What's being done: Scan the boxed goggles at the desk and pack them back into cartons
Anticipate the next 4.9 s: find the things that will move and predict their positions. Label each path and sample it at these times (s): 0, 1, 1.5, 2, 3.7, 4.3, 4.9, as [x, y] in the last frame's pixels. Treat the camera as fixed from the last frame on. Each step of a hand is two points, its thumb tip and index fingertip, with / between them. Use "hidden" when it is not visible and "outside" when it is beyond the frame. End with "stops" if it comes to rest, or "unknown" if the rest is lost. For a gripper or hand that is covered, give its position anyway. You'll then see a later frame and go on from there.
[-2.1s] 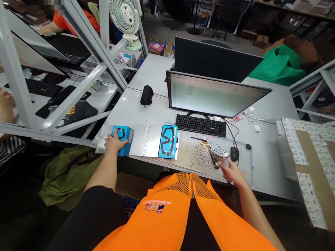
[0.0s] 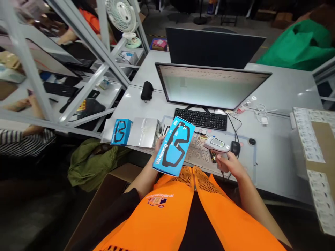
handheld barcode scanner: [218, 145] [205, 143] [210, 145] [210, 144] hidden [209, 145] [205, 142]
silver goggles box: [150, 132] [150, 132] [150, 132] [150, 132] [180, 137] [177, 135] [131, 125]
right hand: [216, 154]/[214, 155] [203, 151]/[207, 157] [206, 154]/[211, 159] [205, 153]/[210, 158] unknown

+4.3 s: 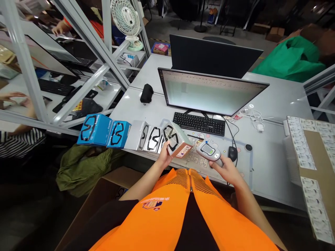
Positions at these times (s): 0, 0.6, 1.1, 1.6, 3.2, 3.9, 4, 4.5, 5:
handheld barcode scanner: [209, 151] [205, 148] [198, 145] [195, 145] [215, 146] [207, 145] stops
silver goggles box: [177, 140] [131, 128] [94, 127] [109, 128] stops
silver goggles box: [137, 135] [137, 135] [137, 135] [137, 135] [183, 141] [129, 125] [127, 124] [133, 127] [136, 133]
left hand: [170, 140]/[175, 139] [138, 138]/[113, 126] [102, 138]/[74, 128] [113, 133]/[105, 127] [177, 151]/[176, 137] [137, 131]/[126, 120] [134, 130]/[125, 119] [142, 129]/[132, 121] [142, 135]/[133, 127]
right hand: [209, 161]/[208, 158] [205, 157]/[204, 154] [196, 154]/[200, 156] [194, 154]/[198, 158] [215, 156]/[214, 156] [207, 154]/[210, 156] [206, 155]/[209, 157] [205, 158]/[209, 159] [204, 155]/[209, 159]

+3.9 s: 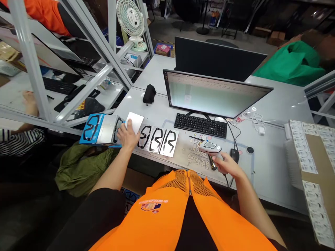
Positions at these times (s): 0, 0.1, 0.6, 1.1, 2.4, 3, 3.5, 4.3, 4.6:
handheld barcode scanner: [210, 147] [209, 148] [209, 151] [208, 148] hidden [218, 155] [212, 154] [203, 153] [208, 153]
silver goggles box: [133, 125] [131, 125] [137, 128] [139, 134] [134, 138] stops
silver goggles box: [144, 137] [144, 137] [144, 137] [144, 137] [151, 138] [162, 138] [171, 136] [148, 133] [143, 132]
left hand: [140, 132]/[130, 120] [137, 130]/[128, 119] [145, 130]/[135, 122] [144, 135]/[136, 127] [157, 137]/[148, 134] [160, 146]/[150, 130] [165, 129]/[170, 129] unknown

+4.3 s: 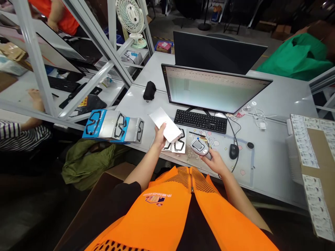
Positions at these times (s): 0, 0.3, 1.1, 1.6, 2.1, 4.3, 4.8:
handheld barcode scanner: [201, 146] [206, 147] [213, 148] [212, 148] [204, 150] [213, 149] [218, 140]
silver goggles box: [167, 144] [167, 144] [165, 135] [162, 132] [165, 129] [156, 133] [156, 133]
silver goggles box: [180, 142] [180, 142] [180, 142] [180, 142] [180, 142] [179, 133] [190, 139]
right hand: [201, 156]/[200, 151] [206, 156]/[206, 153] [211, 157]/[211, 155] [210, 157]/[210, 155] [204, 160]/[204, 156] [211, 157]/[211, 155] [219, 150]/[220, 152]

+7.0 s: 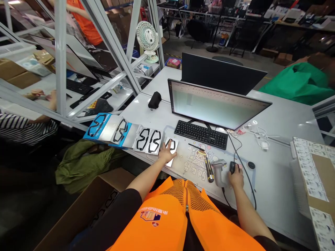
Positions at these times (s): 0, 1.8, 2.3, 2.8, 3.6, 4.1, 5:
silver goggles box: [131, 136] [131, 136] [131, 136] [131, 136] [131, 136] [134, 140] [145, 142]
silver goggles box: [142, 139] [142, 139] [142, 139] [142, 139] [142, 139] [144, 141] [154, 144]
silver goggles box: [155, 142] [155, 142] [155, 142] [155, 142] [155, 142] [155, 142] [165, 147]

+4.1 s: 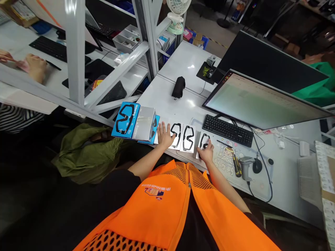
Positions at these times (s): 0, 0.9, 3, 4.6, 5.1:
silver goggles box: [163, 134] [175, 137] outside [111, 231] [113, 230]
silver goggles box: [175, 136] [186, 140] outside [117, 217] [118, 217]
silver goggles box: [188, 139] [200, 144] [188, 237] [122, 208] [122, 208]
silver goggles box: [204, 144] [213, 147] [197, 217] [128, 201] [127, 200]
left hand: [174, 134]/[168, 124] [173, 135]/[170, 125] outside [107, 231]/[105, 233] [108, 232]/[109, 233]
right hand: [198, 147]/[209, 140] [206, 149]/[216, 142] [194, 218]/[191, 200] unknown

